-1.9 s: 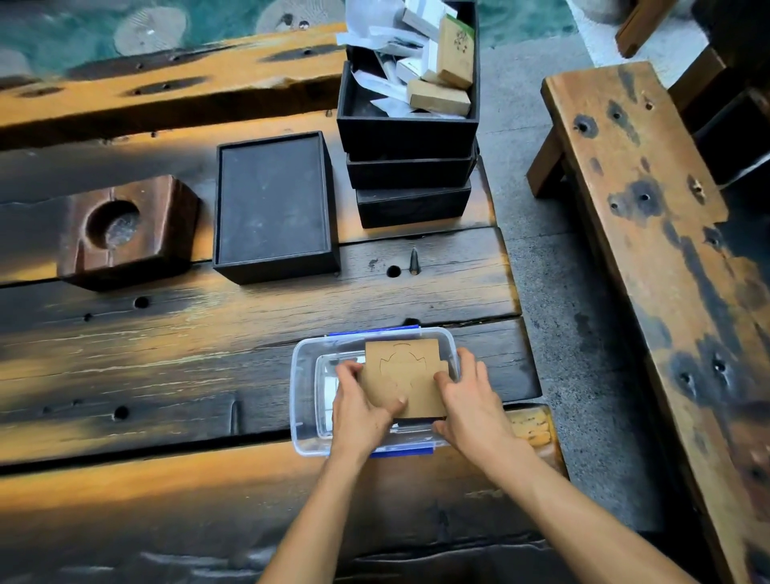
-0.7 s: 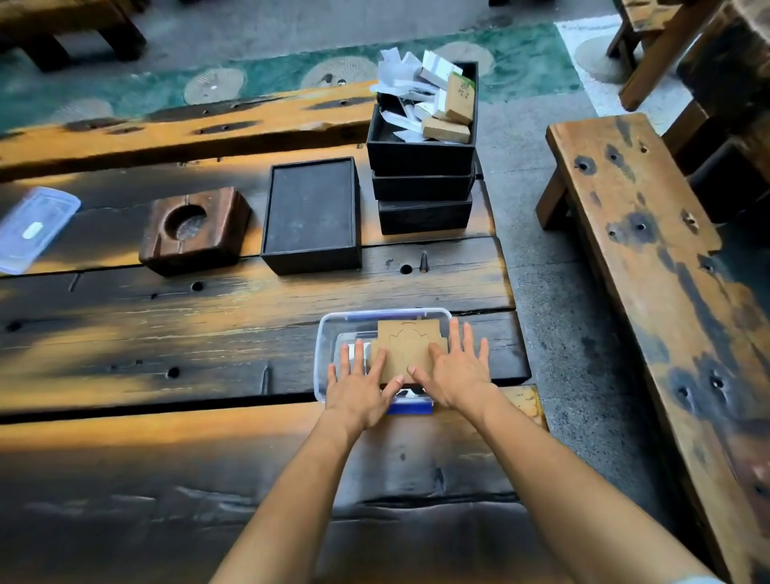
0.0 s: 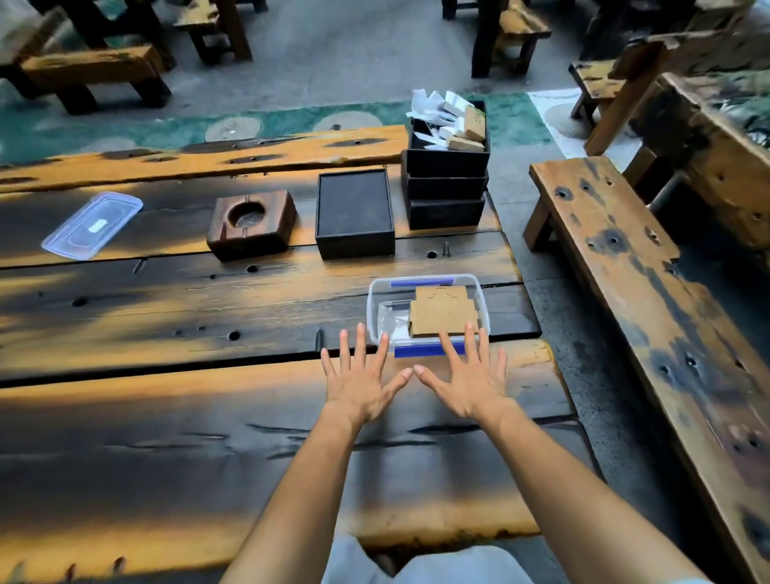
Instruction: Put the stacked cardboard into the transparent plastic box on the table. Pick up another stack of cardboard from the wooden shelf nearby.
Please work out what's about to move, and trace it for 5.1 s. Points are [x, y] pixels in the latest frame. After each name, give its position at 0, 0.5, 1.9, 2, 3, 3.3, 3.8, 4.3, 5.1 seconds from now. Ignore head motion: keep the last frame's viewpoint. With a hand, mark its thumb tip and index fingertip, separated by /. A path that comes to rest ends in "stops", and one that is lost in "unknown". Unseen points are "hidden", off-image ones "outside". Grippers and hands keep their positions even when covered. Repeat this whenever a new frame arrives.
left hand: [409, 369]/[383, 331] [384, 443]/[363, 383] [640, 576]/[621, 487] outside/[650, 505] outside outside unknown
right hand: [417, 364]/[445, 329] [405, 440]/[444, 391] outside/[744, 583] outside outside outside unknown

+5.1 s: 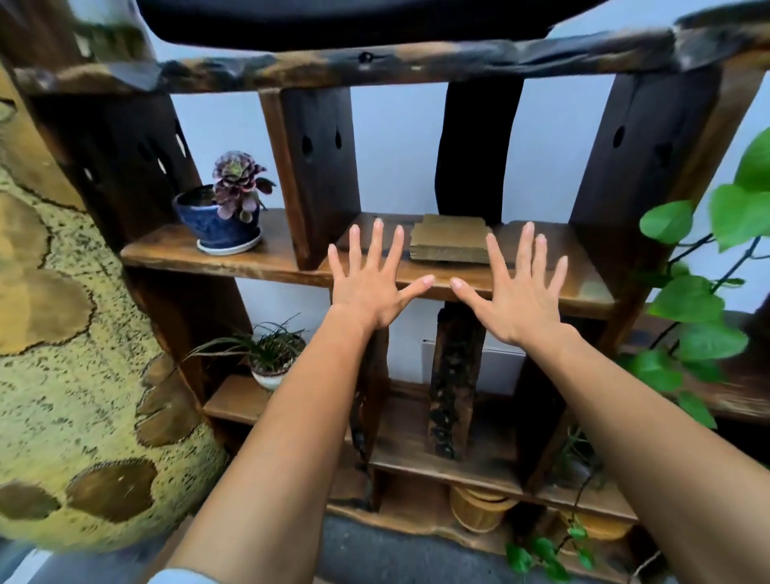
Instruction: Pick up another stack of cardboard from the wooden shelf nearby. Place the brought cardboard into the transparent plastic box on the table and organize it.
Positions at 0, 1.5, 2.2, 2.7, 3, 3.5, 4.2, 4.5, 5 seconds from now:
stack of brown die-cut cardboard: [450, 237] [450, 207] [453, 234] [456, 241] [452, 237] [464, 255] [456, 432] [457, 469] outside
left hand: [429, 274]/[396, 227] [397, 164]/[415, 190] [411, 199]/[428, 208] [418, 213]/[440, 216] [417, 192]/[439, 207] [465, 247]/[450, 238] [444, 427]/[427, 408] [435, 469]/[422, 441] outside/[470, 570]
right hand: [459, 278]/[495, 234] [464, 182]/[476, 188] [496, 204]/[474, 212] [486, 198]/[474, 217] [457, 236]/[472, 222] [475, 254]/[489, 249] [455, 444]/[502, 410] [444, 489]/[508, 457] outside

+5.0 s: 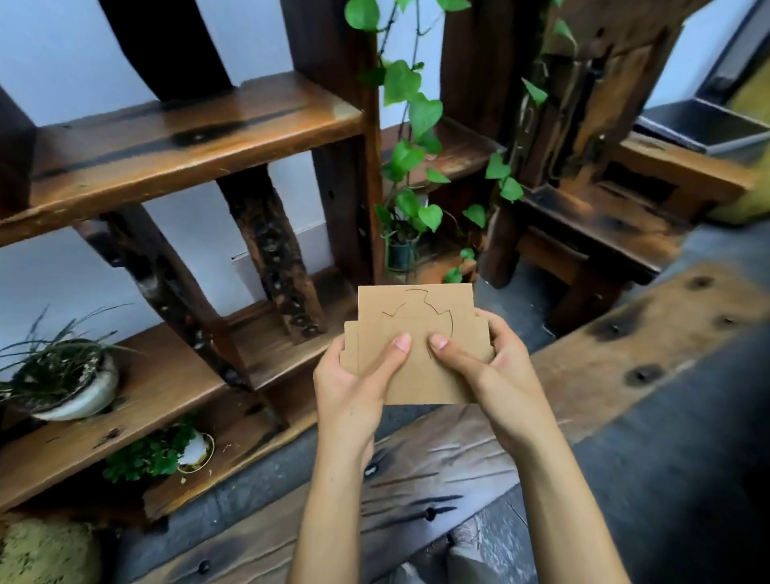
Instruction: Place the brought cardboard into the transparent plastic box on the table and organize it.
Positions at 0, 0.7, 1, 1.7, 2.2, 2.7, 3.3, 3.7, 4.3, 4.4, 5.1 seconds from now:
stack of brown die-cut cardboard: [416, 343] [593, 380] [686, 415] outside outside outside outside outside hidden hidden hidden
left hand: [404, 340]/[386, 330] [589, 370]/[557, 351] [674, 404]/[645, 377] outside outside outside outside outside unknown
right hand: [431, 341]/[452, 314] [619, 387]/[629, 365] [726, 425]/[727, 400] outside outside outside outside outside unknown

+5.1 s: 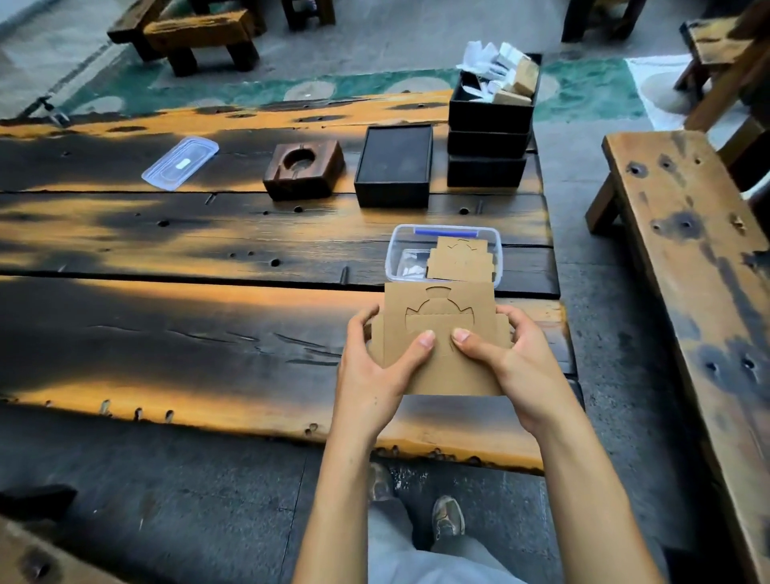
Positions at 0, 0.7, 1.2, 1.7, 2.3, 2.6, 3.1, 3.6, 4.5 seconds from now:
stack of brown die-cut cardboard: [439, 338] [462, 286] [436, 247] [450, 258] [461, 250] [462, 248] [466, 253] [464, 255] [456, 238]
left hand: [433, 338]/[390, 306] [440, 344]/[425, 293] [406, 298]/[400, 255] [418, 291]/[422, 255] [432, 277]/[436, 247] [437, 276]/[439, 247] [463, 277]/[444, 253] [462, 242]/[447, 257] [443, 247]/[435, 218]
right hand: [457, 338]/[473, 309] [467, 285]/[493, 268] [423, 275]/[463, 217] [464, 307]/[469, 253] [477, 279]/[479, 242] [476, 272]/[482, 238] [483, 281]/[483, 246] [478, 282]/[485, 251] [462, 250]/[472, 219]

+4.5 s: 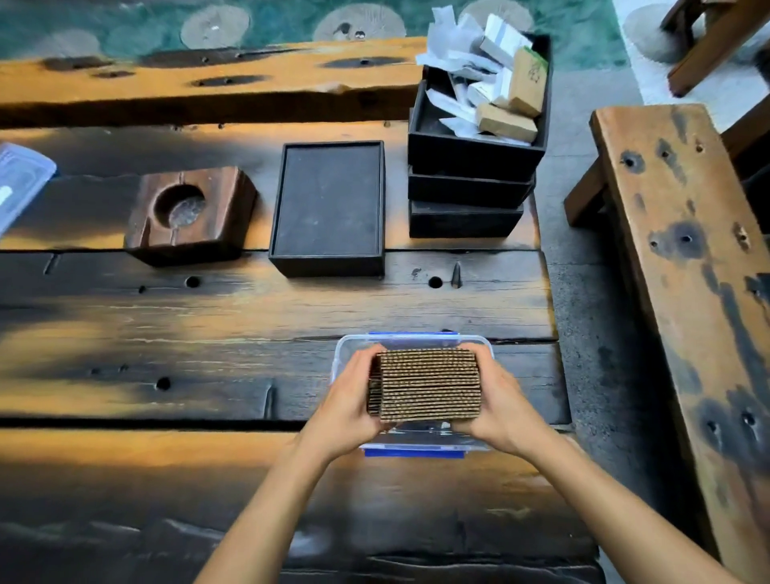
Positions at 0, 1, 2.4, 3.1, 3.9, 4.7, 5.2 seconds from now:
stack of brown die-cut cardboard: [428, 395] [419, 389] [425, 384] [418, 392] [437, 386] [438, 382] [441, 376]
left hand: [408, 413]/[393, 354] [401, 409]/[385, 355] [411, 429]/[388, 356] [417, 399]/[385, 382] [433, 392]/[407, 374] [403, 413]/[430, 354] [425, 418]/[426, 357]
right hand: [438, 423]/[449, 352] [432, 405]/[437, 353] [445, 429]/[445, 357] [441, 432]/[472, 367] [470, 420]/[453, 377] [471, 404]/[454, 371] [457, 421]/[452, 362]

